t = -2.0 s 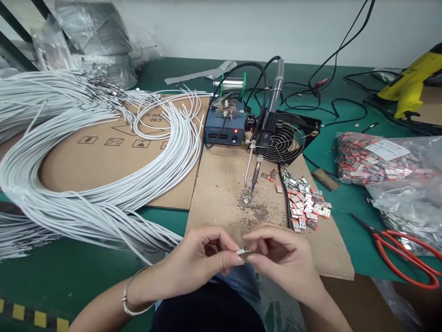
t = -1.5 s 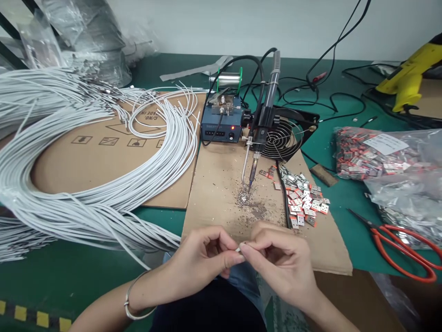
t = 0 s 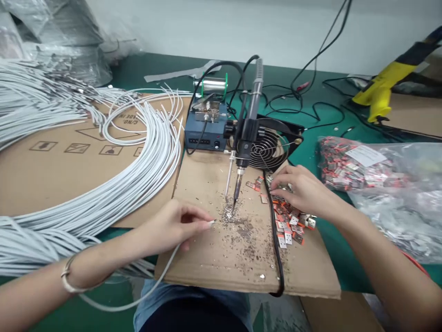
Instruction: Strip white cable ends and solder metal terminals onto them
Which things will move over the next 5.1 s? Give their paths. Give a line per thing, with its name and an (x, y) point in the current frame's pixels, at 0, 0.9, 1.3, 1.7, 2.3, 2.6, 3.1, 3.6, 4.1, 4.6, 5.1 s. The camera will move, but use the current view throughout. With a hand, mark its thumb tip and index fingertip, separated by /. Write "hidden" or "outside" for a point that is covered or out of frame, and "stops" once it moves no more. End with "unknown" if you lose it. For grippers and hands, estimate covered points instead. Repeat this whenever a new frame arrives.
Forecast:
white cable: (153, 288) (174, 259) (175, 257) (176, 255) (177, 253) (176, 255) (174, 257) (171, 256) (171, 256) (172, 257) (168, 258)
small metal terminal: (274, 191) (234, 210) stops
left hand: (215, 229)/(213, 229) (231, 216)/(229, 220) (230, 214)/(229, 218) (229, 214)/(229, 217) (230, 214)/(230, 216) (229, 214)/(231, 214) (231, 215)/(226, 221) stops
right hand: (270, 190)/(271, 195) (232, 211)/(235, 213) (232, 211)/(235, 212) (234, 209)/(235, 212) (235, 207)/(237, 211) (232, 213)/(236, 211) stops

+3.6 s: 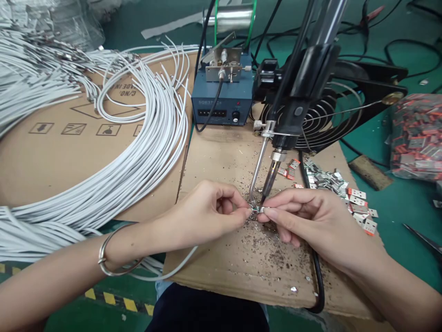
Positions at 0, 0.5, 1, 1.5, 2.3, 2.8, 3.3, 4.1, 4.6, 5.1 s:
white cable: (177, 268) (176, 268) (179, 268) (173, 269) (174, 268) (168, 287) (167, 291) (168, 285) (170, 277) (169, 273)
small metal terminal: (260, 210) (260, 211) (261, 210) (260, 211) (259, 211) (262, 230) (262, 240) (261, 224) (259, 212) (260, 212)
left hand: (256, 216)/(247, 223) (255, 215)/(246, 222) (253, 216)/(247, 224) (255, 217)/(248, 223) (251, 218)/(247, 226) (252, 234)/(252, 241) (252, 244)/(252, 252) (248, 230)/(249, 240) (250, 218)/(247, 228) (248, 218)/(247, 228)
right hand: (261, 214)/(261, 214) (261, 213)/(262, 215) (259, 216)/(264, 214) (260, 217)/(264, 214) (260, 214)/(261, 213) (263, 231)/(262, 236) (277, 243)/(258, 236) (257, 228)/(261, 231) (258, 213)/(264, 218) (259, 216)/(264, 221)

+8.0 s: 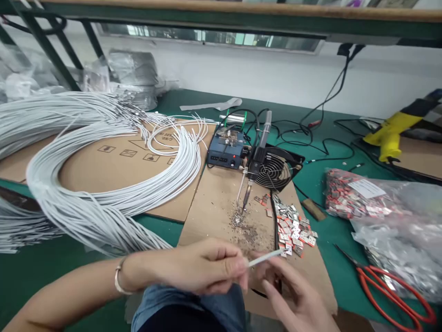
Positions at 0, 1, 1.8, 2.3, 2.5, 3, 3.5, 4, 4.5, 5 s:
white cable: (261, 259) (237, 285) (234, 277) (209, 283) (225, 258) (228, 265) (226, 264) (229, 264) (198, 266) (194, 256)
left hand: (254, 260)/(240, 290) (248, 292)/(229, 297) (243, 287)/(226, 293) (236, 271)/(226, 275) (234, 266)/(218, 269) (241, 281)/(220, 278) (238, 279)/(218, 277) (241, 275)/(221, 275) (232, 245)/(219, 246) (234, 221)/(228, 224)
right hand: (258, 282)/(251, 256) (232, 280)/(237, 295) (233, 278)/(240, 291) (240, 261)/(238, 259) (229, 261)/(230, 265) (229, 269)/(237, 283) (256, 247)/(260, 258) (230, 261)/(236, 272) (282, 211)/(277, 211) (280, 204)/(286, 210)

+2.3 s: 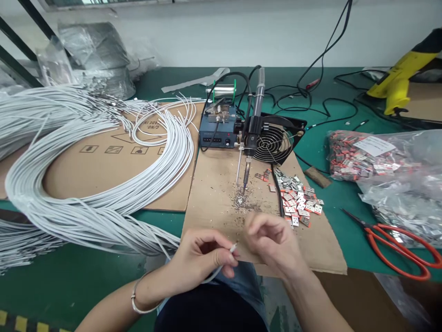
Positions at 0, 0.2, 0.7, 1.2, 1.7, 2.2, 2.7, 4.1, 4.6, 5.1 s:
white cable: (215, 273) (230, 244) (234, 251) (231, 250) (234, 250) (201, 258) (198, 247) (206, 234) stops
small metal terminal: hidden hidden hidden hidden hidden hidden (282, 176) (244, 192) stops
left hand: (242, 258)/(233, 261) (239, 252)/(223, 255) (249, 266)/(227, 264) (245, 265)/(225, 262) (248, 260)/(228, 260) (235, 231)/(222, 232) (235, 204)/(229, 208) (242, 199)/(239, 201) stops
right hand: (245, 246)/(244, 244) (234, 246)/(235, 250) (235, 254)/(245, 267) (261, 229)/(266, 239) (235, 246)/(242, 257) (285, 185)/(280, 186) (282, 178)/(288, 183) (243, 191)/(245, 195) stops

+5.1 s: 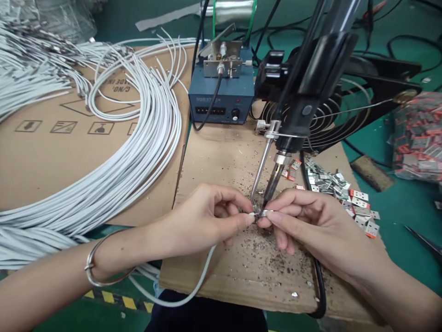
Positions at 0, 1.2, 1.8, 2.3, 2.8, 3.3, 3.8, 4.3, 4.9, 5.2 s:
right hand: (261, 213)/(265, 215) (261, 222)/(265, 220) (260, 221)/(264, 221) (260, 221)/(264, 219) (261, 229)/(266, 222) (260, 227)/(265, 221) (262, 223)/(265, 219) (260, 226)/(264, 220) (260, 222)/(264, 222) (266, 222)/(267, 223)

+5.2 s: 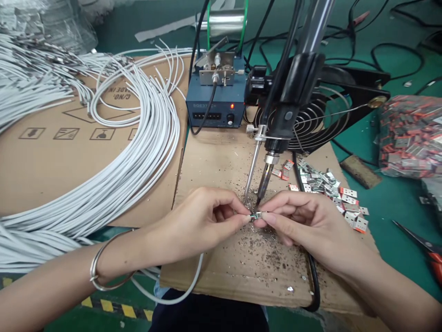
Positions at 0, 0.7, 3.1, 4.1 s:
right hand: (259, 218)/(260, 219) (256, 218)/(258, 217) outside/(304, 324) outside

